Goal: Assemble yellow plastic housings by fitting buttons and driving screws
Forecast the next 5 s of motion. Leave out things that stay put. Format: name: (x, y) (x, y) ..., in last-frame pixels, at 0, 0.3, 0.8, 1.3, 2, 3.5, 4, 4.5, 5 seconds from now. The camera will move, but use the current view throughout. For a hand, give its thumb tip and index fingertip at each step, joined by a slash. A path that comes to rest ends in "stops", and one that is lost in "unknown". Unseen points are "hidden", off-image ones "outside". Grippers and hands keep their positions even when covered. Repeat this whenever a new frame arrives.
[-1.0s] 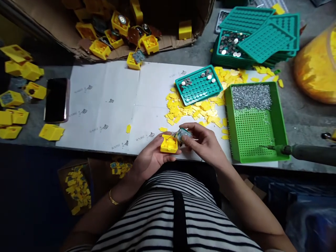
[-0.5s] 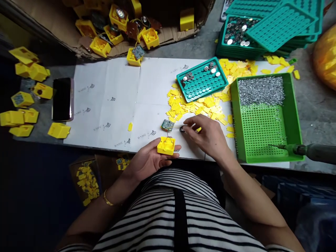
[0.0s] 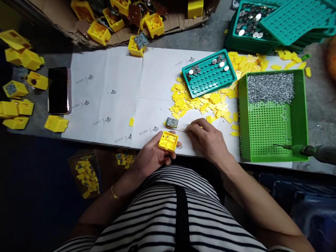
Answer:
yellow plastic housing: (168, 141) (168, 141) (174, 140) (176, 141) (173, 139) (177, 144) (176, 154) (177, 154) (178, 141)
small circuit board: (172, 122) (174, 123) (174, 121) (179, 126) (179, 121) (192, 134) (189, 136) (192, 139) (190, 141)
small round speaker: (187, 130) (189, 129) (182, 137) (179, 147) hidden (176, 149) (178, 147) (179, 146) (180, 145)
left hand: (163, 132)/(175, 133) (163, 134)/(177, 133) (169, 133)/(180, 133) (175, 138)/(181, 129) (178, 146)/(178, 126) (180, 150)/(180, 129) (190, 151)/(188, 146) (189, 149)/(192, 147) (177, 137)/(182, 128)
right hand: (190, 130)/(186, 129) (191, 131)/(187, 126) (181, 138)/(183, 136) (183, 146)/(183, 147) (181, 145)/(185, 146) (194, 135)/(188, 124) (192, 137)/(188, 133) (195, 137)/(195, 138) (192, 141)/(193, 140)

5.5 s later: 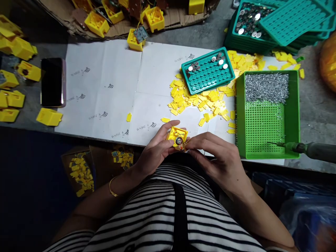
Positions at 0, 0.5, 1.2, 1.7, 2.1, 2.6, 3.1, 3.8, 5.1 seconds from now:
yellow plastic housing: (177, 137) (179, 138) (180, 159) (179, 156) (178, 146) (176, 137) (177, 136) (177, 137) (177, 145)
small circuit board: (183, 148) (181, 148) (199, 138) (199, 145) (195, 137) (192, 137) (193, 137) (178, 153) (176, 146)
small round speaker: (179, 141) (180, 141) (179, 163) (178, 161) (178, 149) (178, 140) (180, 139) (181, 142) hidden
left hand: (175, 139)/(178, 121) (176, 142)/(177, 124) (187, 147)/(194, 149) (189, 152)/(189, 151) (183, 139)/(183, 137) (173, 131)/(180, 125) (174, 129)/(181, 124) (179, 141)/(184, 128) (179, 144)/(183, 137)
right hand: (191, 151)/(184, 148) (191, 151)/(185, 148) (199, 137)/(196, 131) (205, 139)/(199, 140) (197, 138)/(192, 133) (198, 141)/(187, 139) (195, 142)/(196, 131) (187, 157)/(177, 153) (182, 145)/(177, 140)

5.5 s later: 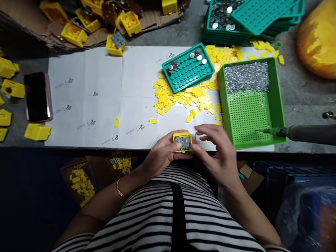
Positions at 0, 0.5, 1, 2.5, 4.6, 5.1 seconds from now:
yellow plastic housing: (182, 142) (191, 146) (204, 145) (216, 145) (217, 141) (216, 144)
small circuit board: (182, 143) (193, 146) (205, 145) (216, 146) (218, 141) (216, 144)
grey electric screwdriver: (310, 134) (310, 134) outside outside hidden hidden
left hand: (183, 142)/(188, 132) (194, 143)/(198, 136) (211, 143)/(210, 140) (224, 142)/(220, 141) (226, 139)/(222, 136) (222, 143)/(223, 141)
right hand: (193, 145)/(195, 128) (201, 147)/(194, 142) outside outside unknown

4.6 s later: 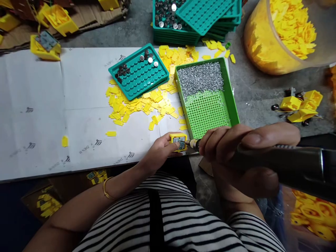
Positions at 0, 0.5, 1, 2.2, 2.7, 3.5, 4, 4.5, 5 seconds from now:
yellow plastic housing: (178, 142) (178, 146) (180, 150) (161, 141) (131, 136) (134, 134) (120, 124) (110, 118) (112, 121)
small circuit board: (179, 143) (179, 146) (181, 150) hidden hidden hidden hidden hidden hidden
grey electric screwdriver: hidden hidden (317, 167) (293, 127) stops
left hand: (184, 140)/(185, 136) (182, 144)/(187, 141) (185, 148)/(189, 149) (156, 149)/(163, 131) (132, 137)/(142, 127) (134, 134)/(144, 129) (117, 120)/(129, 118) (110, 117)/(119, 109) (109, 119)/(121, 110)

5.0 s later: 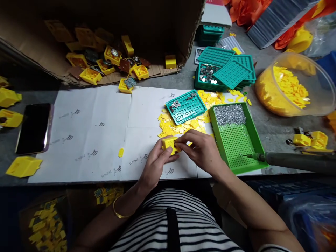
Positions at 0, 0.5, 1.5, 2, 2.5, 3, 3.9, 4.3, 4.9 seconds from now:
yellow plastic housing: (170, 146) (172, 146) (166, 145) (172, 157) (168, 158) (163, 163) (146, 156) (171, 164) (174, 168)
yellow battery cover: hidden hidden hidden hidden hidden hidden (177, 158) (190, 174) (175, 164)
left hand: (172, 145)/(174, 137) (172, 144)/(173, 138) (172, 142)/(171, 136) (175, 155)/(175, 148) (169, 155)/(168, 148) (165, 160)/(164, 151) (143, 151)/(144, 145) (167, 159)/(171, 153) (176, 165)/(177, 158)
right hand: (178, 143)/(176, 145) (182, 105)/(180, 107) (176, 145)/(174, 147) (175, 154)/(178, 148) (174, 161)/(169, 153) (170, 142)/(167, 141) (176, 172)/(172, 161) (196, 178)/(192, 176) (179, 170)/(176, 165)

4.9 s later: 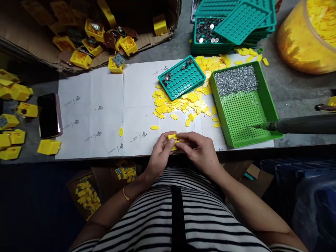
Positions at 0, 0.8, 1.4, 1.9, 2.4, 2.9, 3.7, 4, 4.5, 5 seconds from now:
yellow plastic housing: (173, 141) (190, 149) (257, 154) (256, 142) (226, 148) (222, 144) (255, 140) (255, 131) (230, 135) (215, 137)
grey electric screwdriver: (304, 125) (304, 125) hidden hidden outside outside hidden hidden outside outside
yellow battery cover: (173, 137) (190, 143) (258, 150) (259, 139) (228, 142) (223, 139) (258, 136) (258, 127) (232, 129) (217, 131)
left hand: (174, 138)/(176, 133) (194, 142)/(193, 141) (264, 160)/(264, 159) (272, 147)/(267, 146) (235, 141)/(232, 144) (228, 138)/(227, 140) (261, 144)/(262, 141) (265, 136)/(265, 134) (243, 131)/(234, 130) (221, 131)/(221, 130)
right hand: (176, 142)/(174, 138) (331, 152)/outside outside outside (328, 63)/(319, 56) (310, 59)/(302, 61) unknown

